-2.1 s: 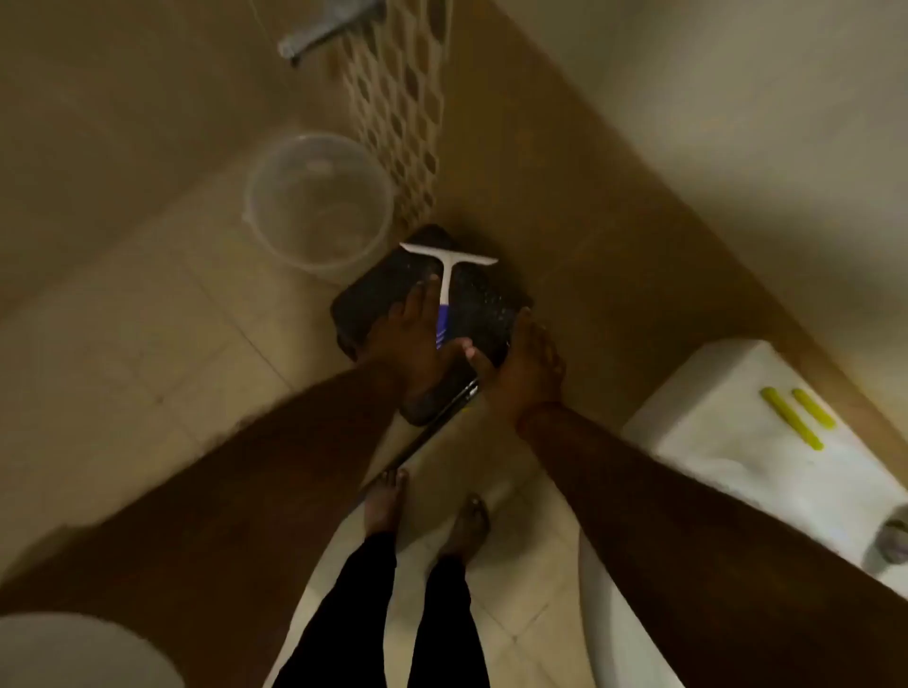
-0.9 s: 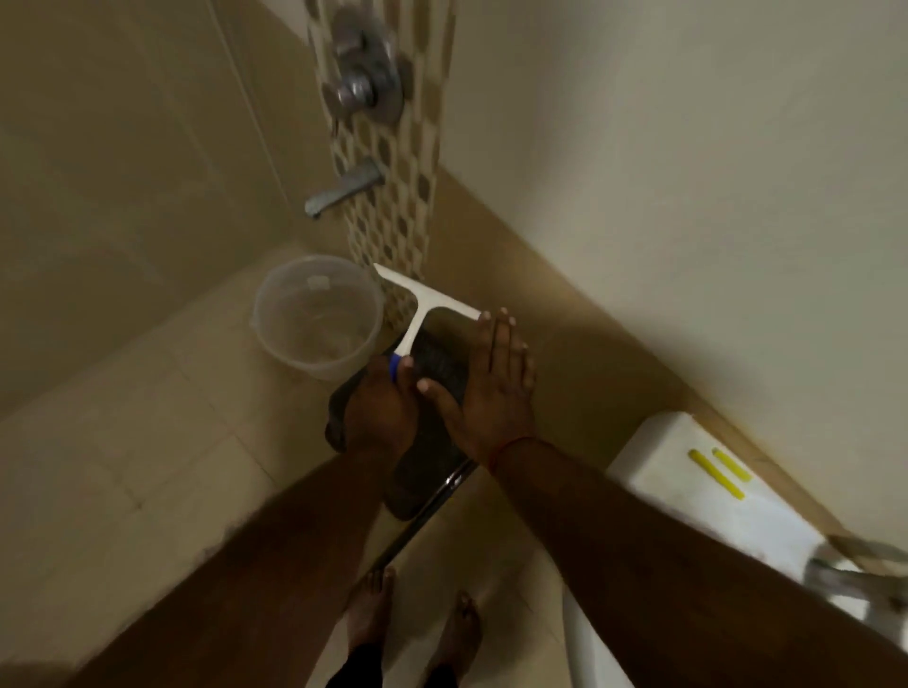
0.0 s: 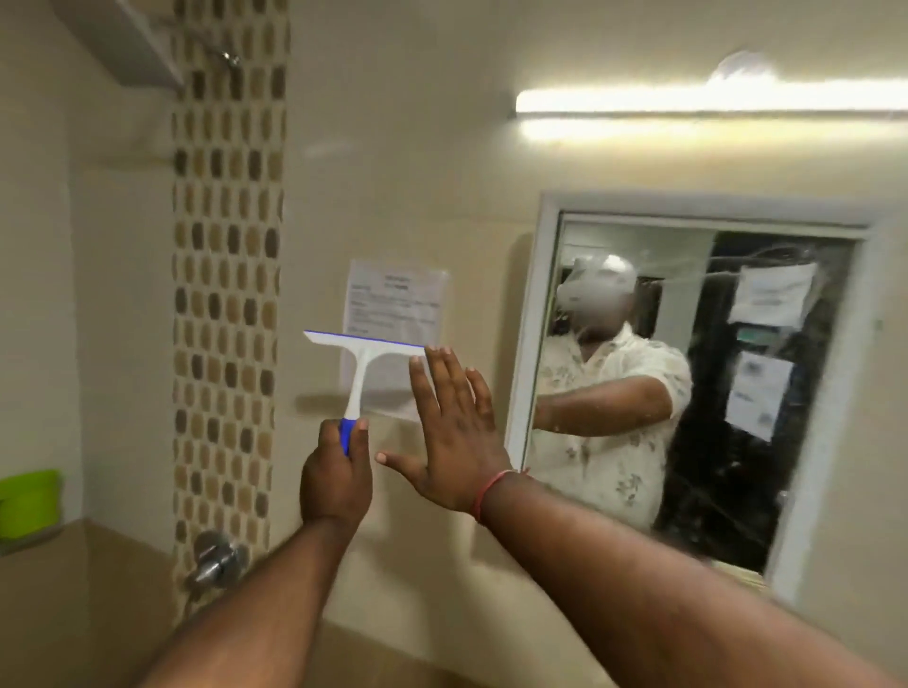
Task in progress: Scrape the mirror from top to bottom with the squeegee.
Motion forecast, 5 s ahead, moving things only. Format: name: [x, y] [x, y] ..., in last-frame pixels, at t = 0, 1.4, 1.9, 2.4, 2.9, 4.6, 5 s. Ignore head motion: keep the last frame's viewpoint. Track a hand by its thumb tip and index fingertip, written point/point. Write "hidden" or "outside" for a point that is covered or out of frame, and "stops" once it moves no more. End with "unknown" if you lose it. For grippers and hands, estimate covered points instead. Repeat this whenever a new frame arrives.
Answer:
white squeegee with blue handle: [357, 380] [572, 286] [601, 279] [636, 273] [632, 278] hidden hidden
left hand: [358, 426]/[350, 436] [587, 320]/[569, 339] [615, 312]/[597, 338] [657, 309]/[633, 336] [645, 309]/[632, 341] unknown
right hand: [382, 449]/[424, 358] [878, 264]/[857, 214] [851, 252]/[865, 200] [858, 256]/[867, 203] [868, 247]/[867, 202] unknown

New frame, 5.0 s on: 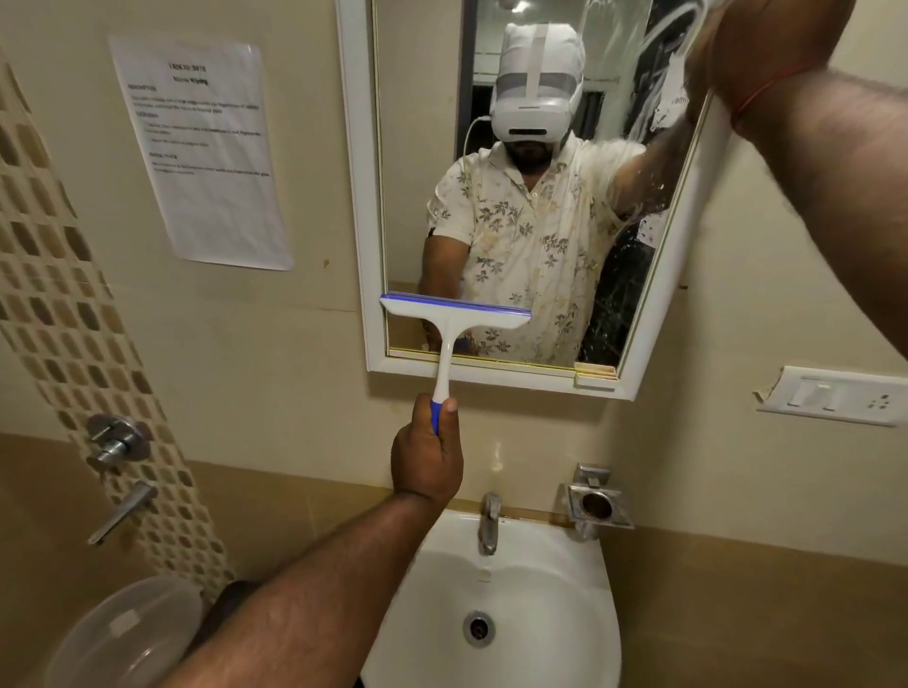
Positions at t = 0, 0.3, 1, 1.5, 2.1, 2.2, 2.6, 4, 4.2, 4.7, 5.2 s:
white squeegee with blue handle: hidden hidden hidden hidden [444, 375] [450, 347] [504, 226] [624, 6] [625, 3] [623, 21] [617, 67]

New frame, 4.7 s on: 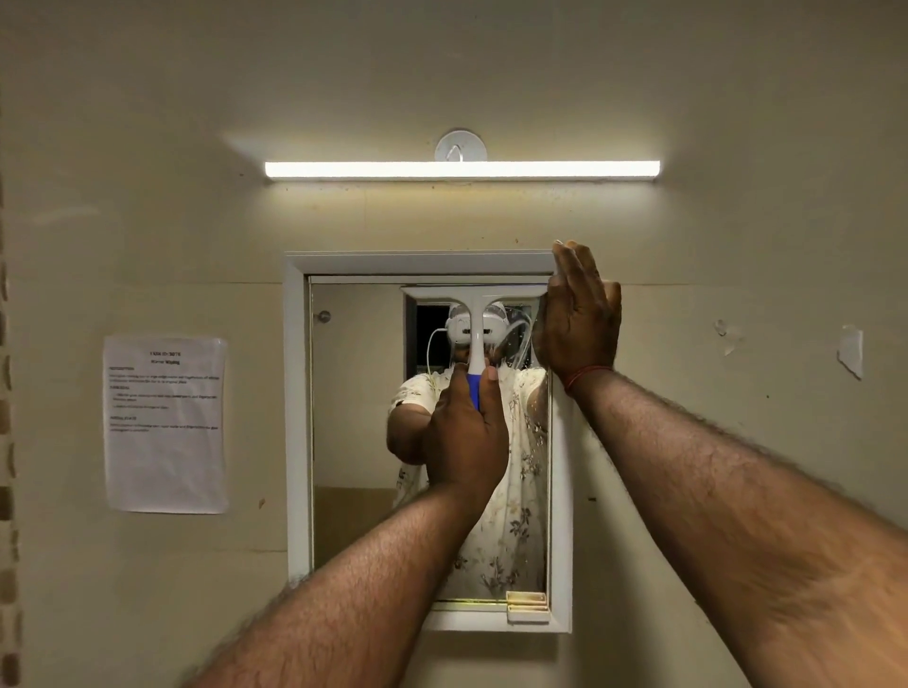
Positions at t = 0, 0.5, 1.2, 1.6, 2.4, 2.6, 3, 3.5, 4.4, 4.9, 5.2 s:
white squeegee with blue handle: [477, 335] [479, 360] [478, 459] [479, 520] [480, 616] [479, 624] [478, 646] [480, 660] [456, 436] [455, 319] [463, 320]
left hand: [484, 374]/[467, 376] [489, 397]/[468, 396] [487, 511]/[460, 493] [494, 581]/[469, 562] [495, 686]/[470, 676] outside/[470, 684] outside outside [469, 491]/[463, 497] [464, 350]/[464, 382] [475, 356]/[476, 386]
right hand: [560, 280]/[563, 247] [568, 309]/[588, 271] [573, 375]/[584, 343] [569, 441]/[583, 409] [572, 531]/[581, 496] [570, 544]/[579, 510] [572, 555]/[580, 521] [573, 559]/[578, 528] [549, 345]/[581, 326] [569, 264]/[576, 243] [567, 264]/[565, 242]

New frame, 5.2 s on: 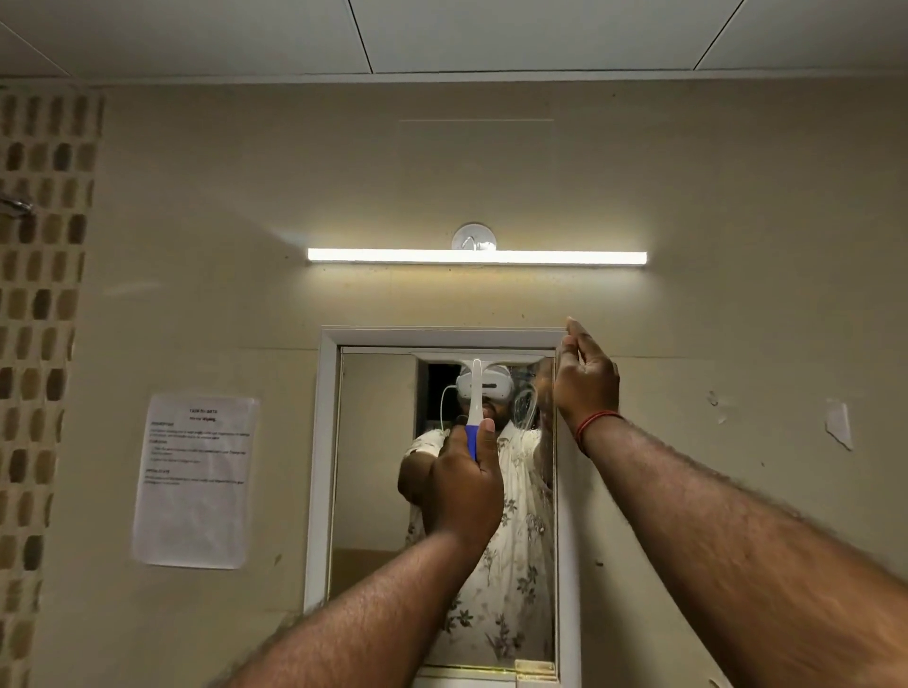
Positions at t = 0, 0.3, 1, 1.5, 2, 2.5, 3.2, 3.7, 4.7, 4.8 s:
white squeegee with blue handle: [477, 390] [486, 398] [494, 403] [491, 451] [490, 507] [488, 583] outside outside [401, 405] [400, 386]
left hand: [488, 423]/[488, 450] [495, 430]/[493, 455] [510, 432]/[505, 451] [509, 491]/[491, 495] [502, 555]/[476, 537] [502, 640]/[482, 624] outside outside [413, 437]/[412, 466] [410, 416]/[412, 445]
right hand: [568, 340]/[566, 321] [574, 340]/[570, 322] [568, 344]/[570, 319] [571, 340]/[568, 320] [563, 430]/[580, 397] [576, 509]/[582, 477] [579, 609]/[584, 571] [576, 618]/[580, 584] [523, 348]/[580, 333] [518, 341]/[581, 327]

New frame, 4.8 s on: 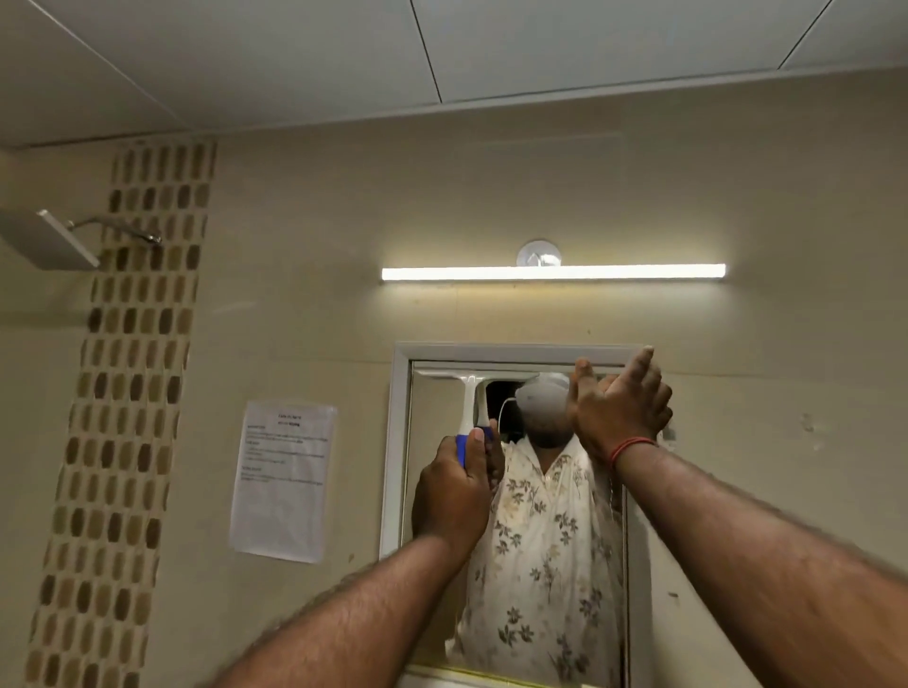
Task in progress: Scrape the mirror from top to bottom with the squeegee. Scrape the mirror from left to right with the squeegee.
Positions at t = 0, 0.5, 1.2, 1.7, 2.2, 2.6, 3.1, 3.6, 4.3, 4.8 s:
white squeegee with blue handle: [468, 404] [465, 406] [461, 435] [458, 506] [454, 578] [453, 639] outside outside [466, 603] [553, 451]
left hand: [478, 433]/[479, 461] [474, 431]/[476, 459] [468, 467]/[471, 492] [464, 551]/[464, 552] [458, 633]/[455, 638] outside outside outside [463, 668]/outside [542, 468]/[512, 480]
right hand: [584, 362]/[651, 348] [585, 355]/[651, 343] [588, 359]/[651, 342] [591, 379]/[653, 360] [592, 462]/[653, 443] [588, 528]/[655, 510] [588, 637]/[659, 619] [589, 649]/[657, 627] [618, 531]/[657, 517] [636, 420]/[664, 406]

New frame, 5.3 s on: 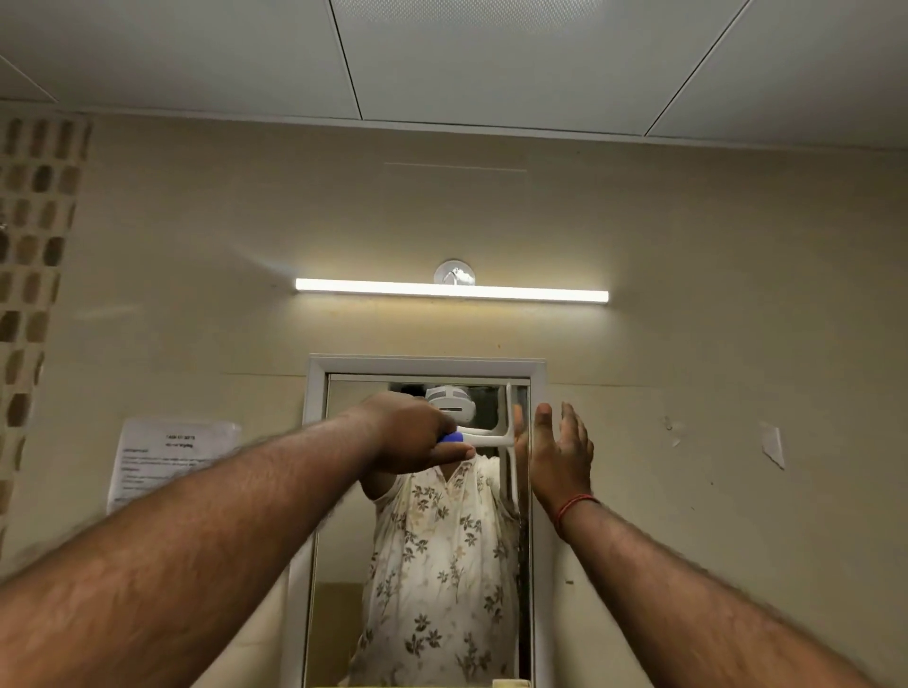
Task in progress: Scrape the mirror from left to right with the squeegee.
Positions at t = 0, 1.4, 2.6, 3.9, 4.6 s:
white squeegee with blue handle: [490, 438] [495, 451] [421, 459] [279, 452] [362, 455]
left hand: [473, 450]/[438, 449] [484, 462]/[453, 460] [395, 468]/[388, 455] [237, 462]/[198, 462] [331, 466]/[302, 466]
right hand: [541, 405]/[564, 401] [541, 420]/[550, 400] [524, 420]/[541, 401] [526, 419]/[552, 401] [529, 418]/[552, 400]

